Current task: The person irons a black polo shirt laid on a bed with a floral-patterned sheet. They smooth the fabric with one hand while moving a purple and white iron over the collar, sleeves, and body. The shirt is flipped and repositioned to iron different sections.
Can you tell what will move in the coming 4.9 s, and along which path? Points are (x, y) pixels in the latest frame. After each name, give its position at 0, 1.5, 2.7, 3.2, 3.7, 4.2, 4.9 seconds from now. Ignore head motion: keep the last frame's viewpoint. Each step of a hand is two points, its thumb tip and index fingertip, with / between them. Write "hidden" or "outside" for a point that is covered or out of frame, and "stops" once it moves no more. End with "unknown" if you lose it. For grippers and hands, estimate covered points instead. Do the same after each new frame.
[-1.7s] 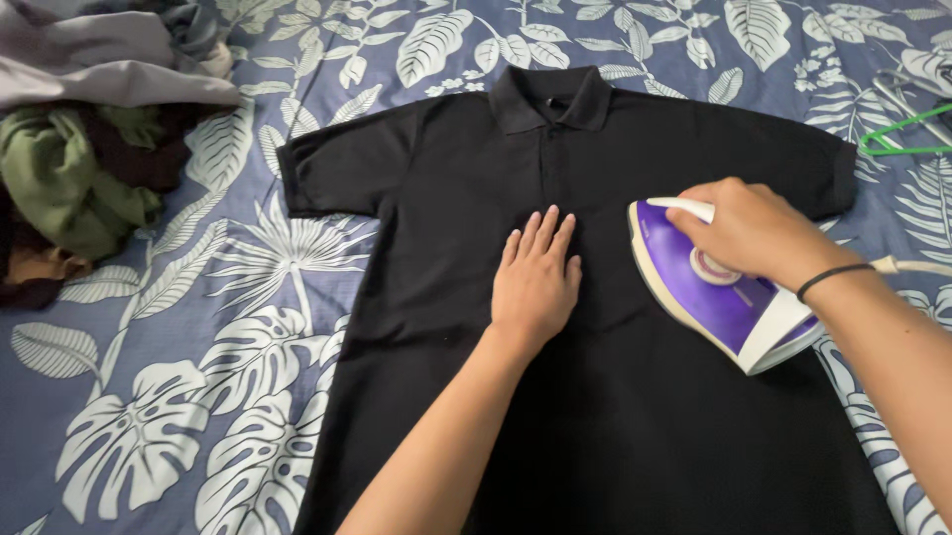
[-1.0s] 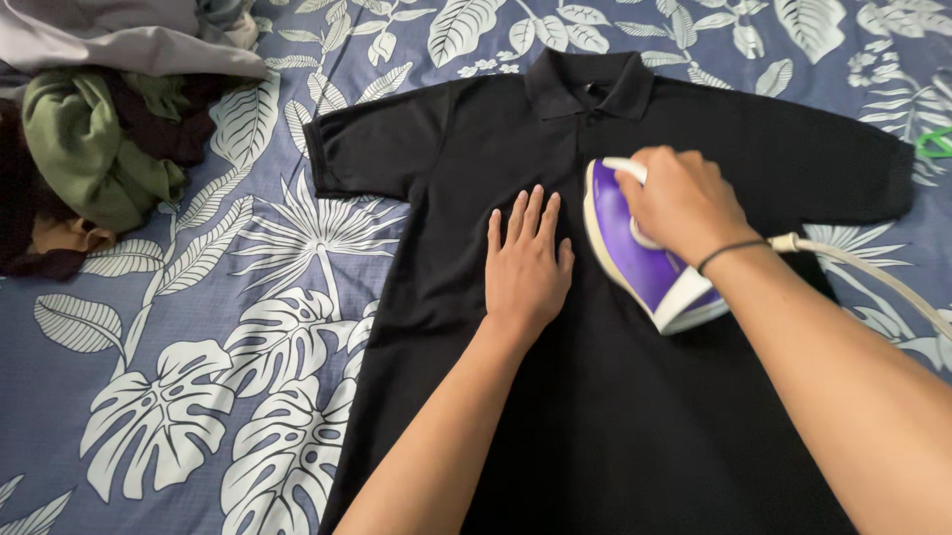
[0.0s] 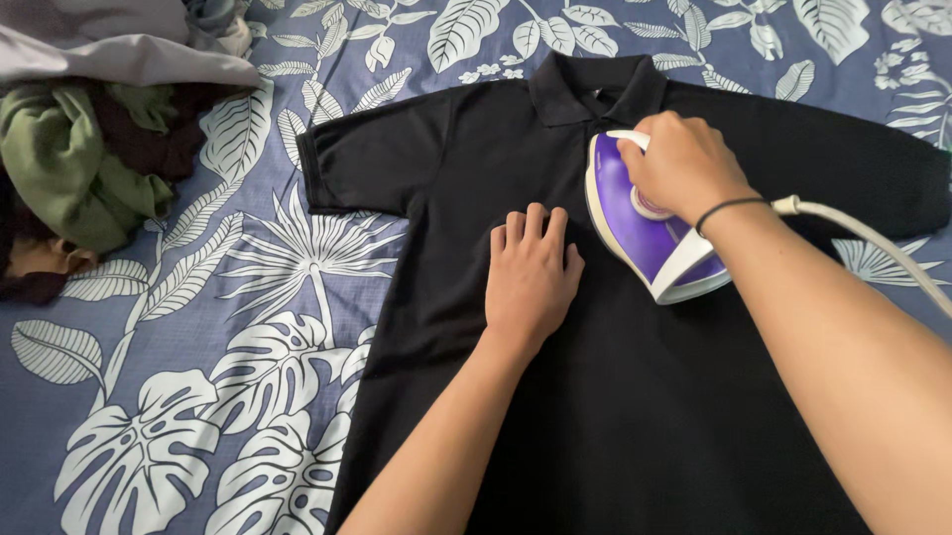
purple and white iron: (654, 220) (609, 248) (525, 311) (507, 273) (518, 321) (611, 295) outside
left hand: (572, 250)/(558, 220) (474, 230)/(458, 187) (402, 223)/(396, 227) (397, 223)/(390, 227) (399, 225)/(391, 228) (398, 219)/(387, 226) (375, 175)/(371, 185)
right hand: (624, 147)/(633, 149) (550, 177)/(562, 180) (415, 291)/(422, 274) (427, 224)/(454, 215) (432, 285)/(441, 269) (554, 240)/(589, 223) (948, 297)/outside

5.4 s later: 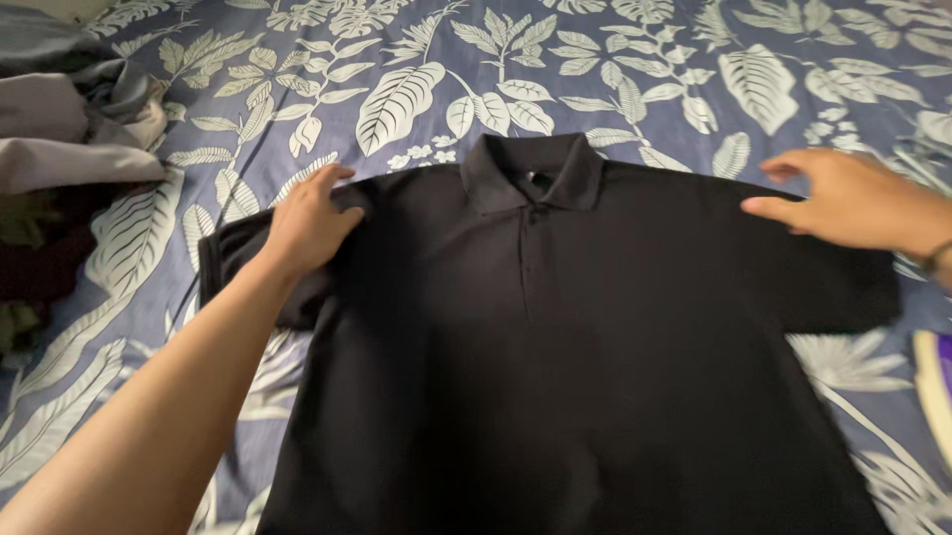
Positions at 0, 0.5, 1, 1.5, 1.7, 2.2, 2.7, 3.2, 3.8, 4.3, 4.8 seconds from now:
purple and white iron: (937, 383) (937, 383) (937, 383) (937, 383) (937, 383) (937, 383) (937, 383) outside (734, 303) (713, 270) (710, 316)
black polo shirt: (550, 349) (547, 324) (546, 320) (551, 337) stops
left hand: (361, 216)/(351, 173) (368, 162)/(354, 149) (392, 141)/(373, 119) (509, 265)/(497, 217) (442, 282)/(414, 231) (343, 389)/(305, 350) (454, 416)/(431, 356) (629, 371)/(611, 313) (628, 279)/(622, 234) (618, 282)/(617, 237) (614, 280)/(613, 237)
right hand: (755, 212)/(780, 169) (712, 163)/(722, 159) (663, 178)/(696, 142) (536, 283)/(552, 224) (626, 277)/(651, 228) (770, 399)/(808, 344) (947, 375)/outside outside (716, 235)/(723, 235) (691, 203)/(703, 205) (680, 247)/(685, 243)

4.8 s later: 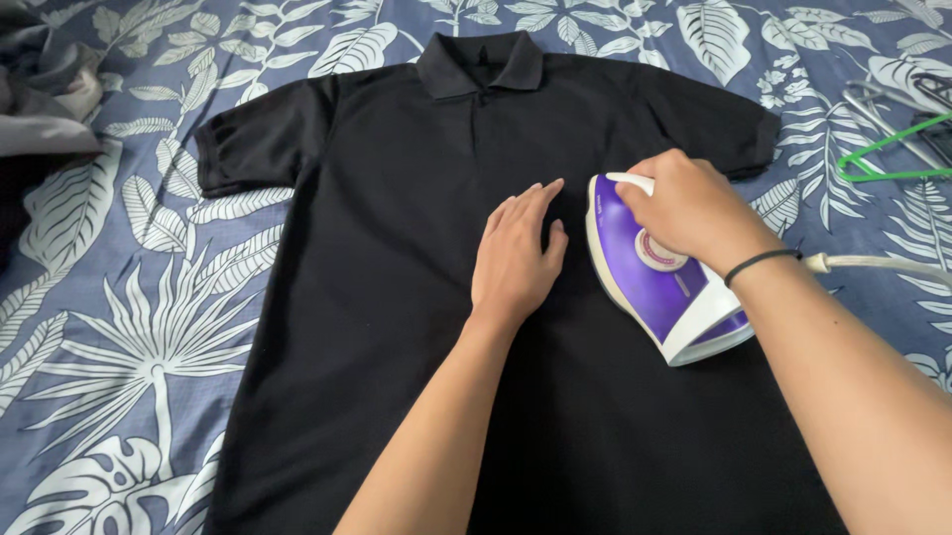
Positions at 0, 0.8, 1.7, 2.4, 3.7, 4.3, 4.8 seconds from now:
purple and white iron: (668, 267) (648, 255) (615, 263) (595, 214) (549, 212) (527, 268) (512, 244)
left hand: (557, 224)/(554, 181) (484, 205)/(486, 169) (482, 213)/(481, 175) (482, 225)/(475, 176) (461, 214)/(458, 179) (437, 212)/(438, 181) (428, 210)/(431, 182)
right hand: (621, 188)/(629, 186) (607, 180)/(606, 175) (570, 192)/(569, 189) (558, 146)/(562, 144) (507, 146)/(512, 147) (484, 194)/(490, 190) (470, 169)/(477, 168)

